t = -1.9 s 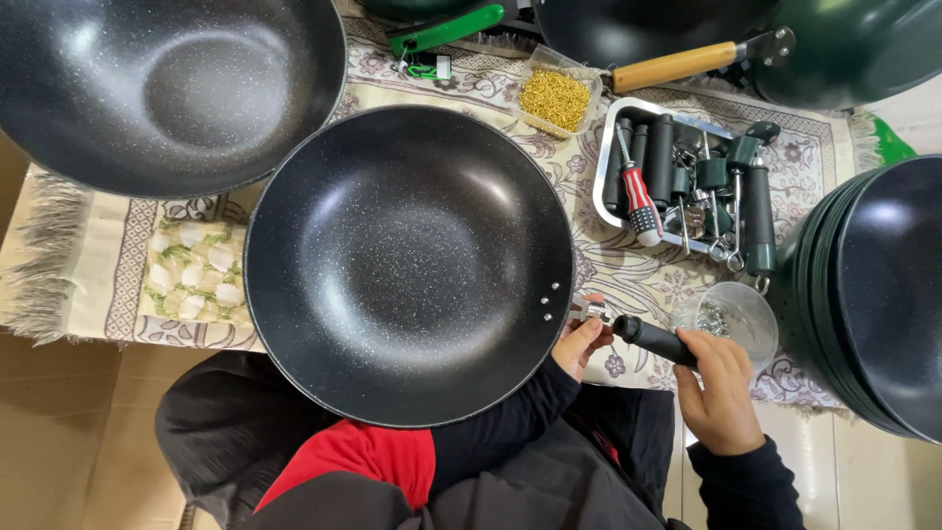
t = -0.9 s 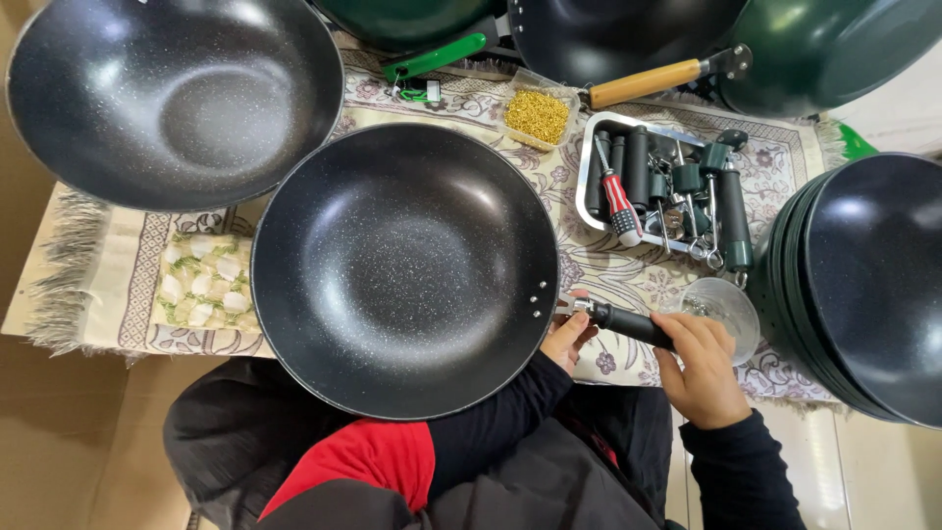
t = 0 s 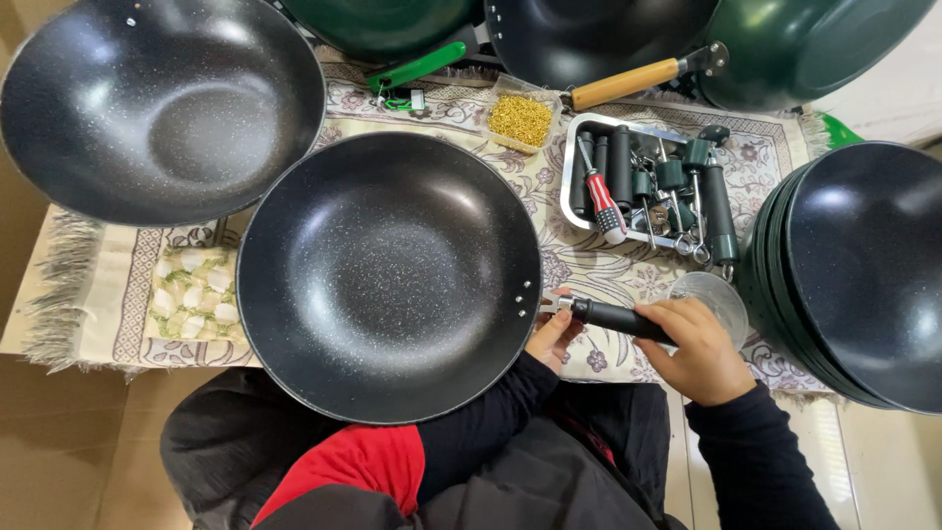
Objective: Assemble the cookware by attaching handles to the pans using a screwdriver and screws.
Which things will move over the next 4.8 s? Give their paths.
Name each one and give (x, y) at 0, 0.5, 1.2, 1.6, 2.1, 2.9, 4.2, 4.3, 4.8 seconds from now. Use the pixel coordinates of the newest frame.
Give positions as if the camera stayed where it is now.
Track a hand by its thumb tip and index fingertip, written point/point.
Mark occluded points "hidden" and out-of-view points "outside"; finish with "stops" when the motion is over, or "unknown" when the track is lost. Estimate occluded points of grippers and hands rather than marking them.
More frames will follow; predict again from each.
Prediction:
black speckled wok: (389, 277) (379, 282) (374, 280) (373, 278) (370, 277) (364, 277) (351, 280) stops
black handle grip with metal collar: (620, 319) (617, 314) (608, 315) (605, 317) (595, 310) stops
eye bolt with green end cap: (671, 175) (671, 175) (671, 175) (671, 175) (671, 175) (671, 175) (685, 146) (703, 157) (729, 357)
left hand: (570, 305)/(554, 301) (554, 302)/(549, 312) (536, 296)/(548, 298) (535, 292)/(541, 295) (531, 289)/(540, 292) (582, 309)/(575, 299) (567, 310)/(564, 295) (566, 310)/(563, 295) (557, 309)/(559, 294)
right hand: (638, 336)/(637, 309) (632, 328)/(634, 295) (623, 337)/(624, 299) (615, 342)/(612, 306) (598, 327)/(595, 295) (598, 327)/(596, 295) (705, 199)/(708, 203) (725, 221)/(725, 222) (786, 396)/(783, 394)

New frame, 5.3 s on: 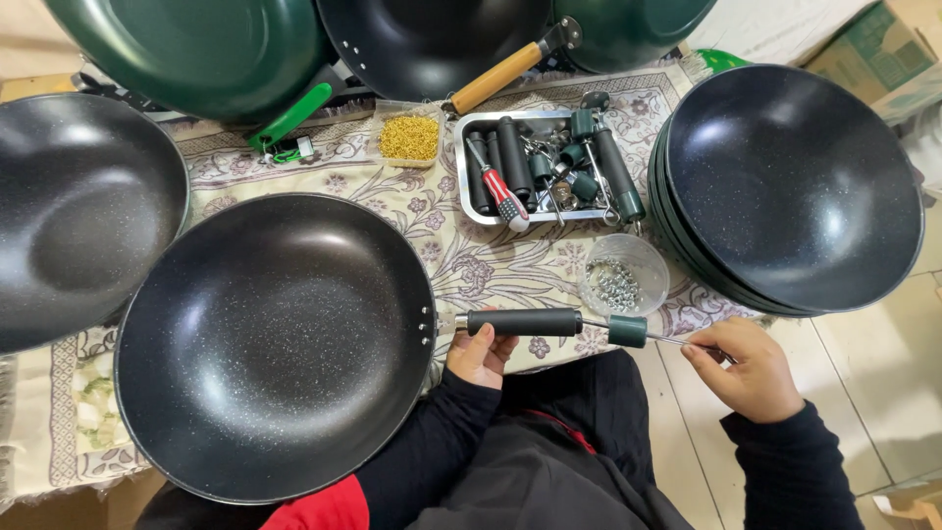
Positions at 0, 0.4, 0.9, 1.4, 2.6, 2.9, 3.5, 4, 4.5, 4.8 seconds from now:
eye bolt with green end cap: (627, 331) (617, 331) (602, 325) (598, 327) (593, 322) stops
right hand: (687, 347)/(687, 351) (679, 343)/(682, 350) (642, 329)/(647, 326) (626, 340)/(623, 323) (601, 330)/(605, 307) (625, 332)/(638, 328) (618, 331)/(639, 315) (637, 321)/(636, 310) (631, 324)/(626, 307) (623, 316)/(619, 323)

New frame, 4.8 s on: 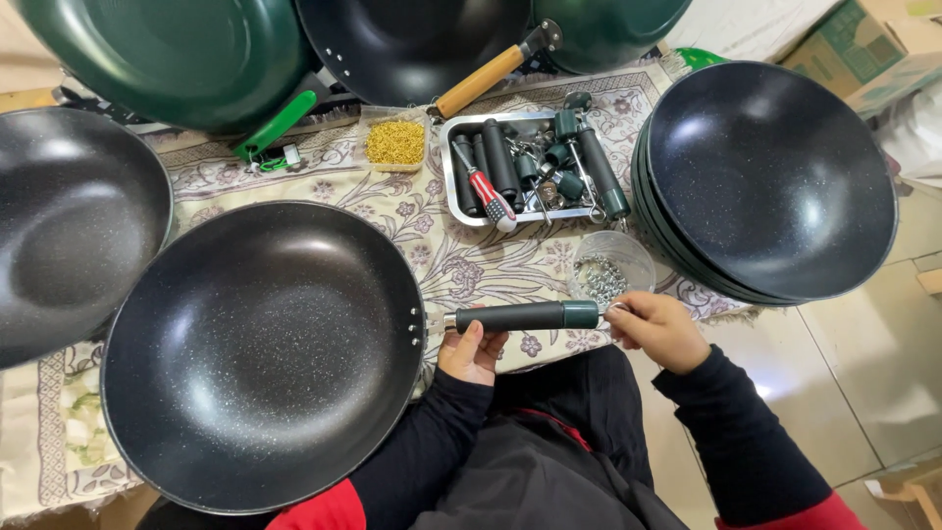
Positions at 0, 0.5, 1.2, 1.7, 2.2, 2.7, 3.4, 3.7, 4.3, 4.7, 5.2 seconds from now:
right hand: (611, 311)/(607, 319) (609, 331)/(621, 298) (607, 303)/(598, 288) (611, 304)/(609, 321) (606, 314)/(606, 303) (609, 325)/(608, 309) (612, 323)/(607, 313) (608, 300)/(600, 294) (611, 299)/(598, 298) (598, 328)/(592, 315) (603, 326)/(603, 308)

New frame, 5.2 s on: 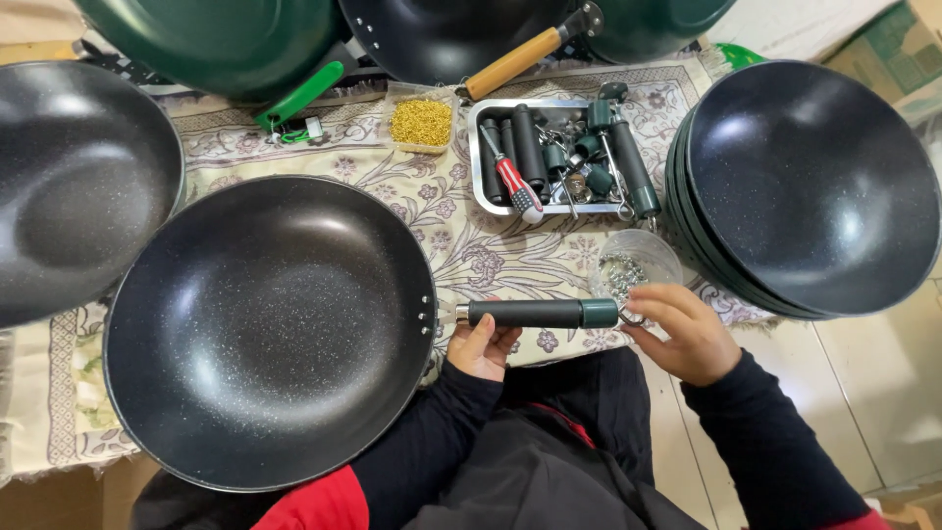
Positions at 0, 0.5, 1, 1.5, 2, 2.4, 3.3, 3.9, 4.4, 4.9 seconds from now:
right hand: (623, 325)/(625, 306) (615, 338)/(631, 296) (624, 319)/(626, 294) (624, 290)/(614, 289) (629, 318)/(627, 308) (628, 304)/(623, 287) (633, 291)/(629, 280) (625, 316)/(623, 306) (633, 304)/(629, 289) (622, 330)/(629, 305)

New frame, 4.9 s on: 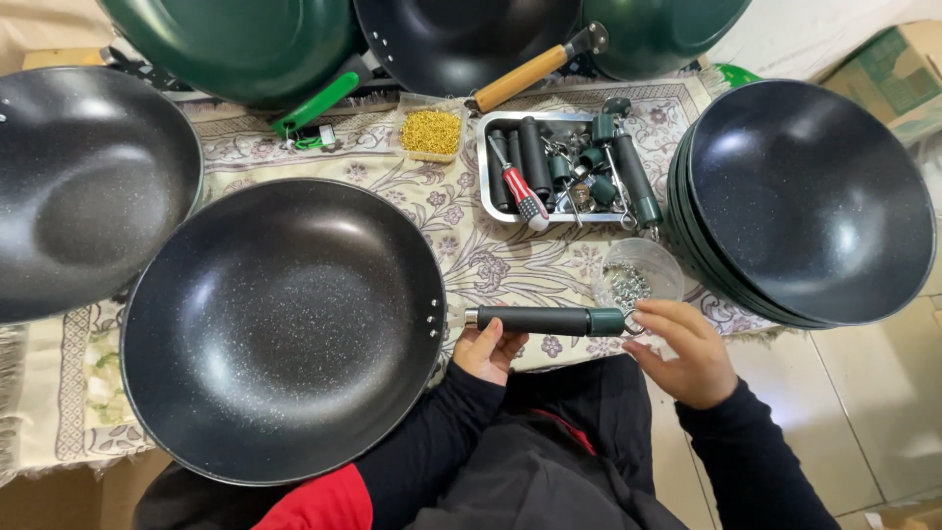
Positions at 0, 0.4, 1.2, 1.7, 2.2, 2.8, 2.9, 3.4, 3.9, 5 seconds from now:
right hand: (624, 340)/(631, 315) (634, 325)/(634, 317) (628, 334)/(625, 322) (628, 321)/(626, 312) (610, 345)/(610, 316) (597, 331)/(594, 313) (598, 339)/(599, 311) (625, 332)/(621, 322) (629, 320)/(625, 295) (625, 344)/(627, 315)

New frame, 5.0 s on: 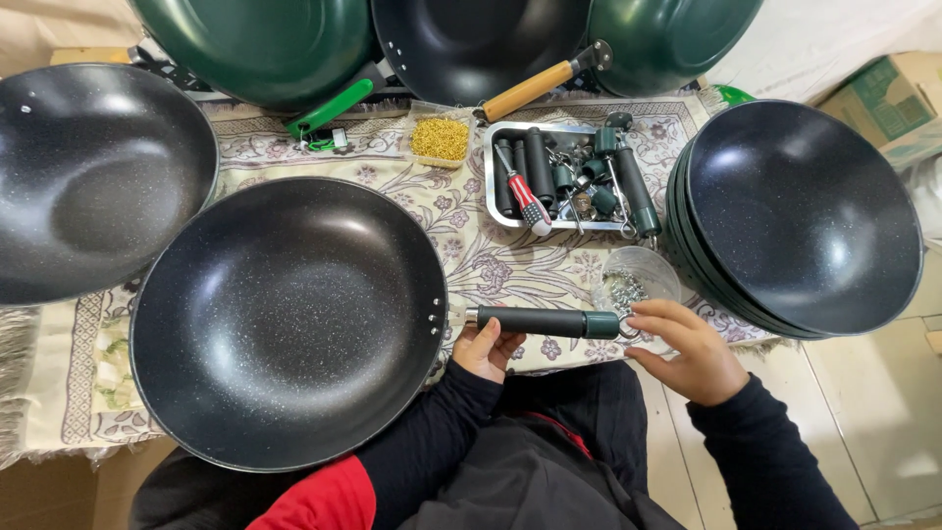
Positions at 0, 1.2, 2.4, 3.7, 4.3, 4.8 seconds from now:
right hand: (624, 349)/(626, 320) (627, 348)/(626, 322) (629, 339)/(626, 328) (632, 328)/(628, 297) (627, 342)/(625, 334) (629, 324)/(622, 320)

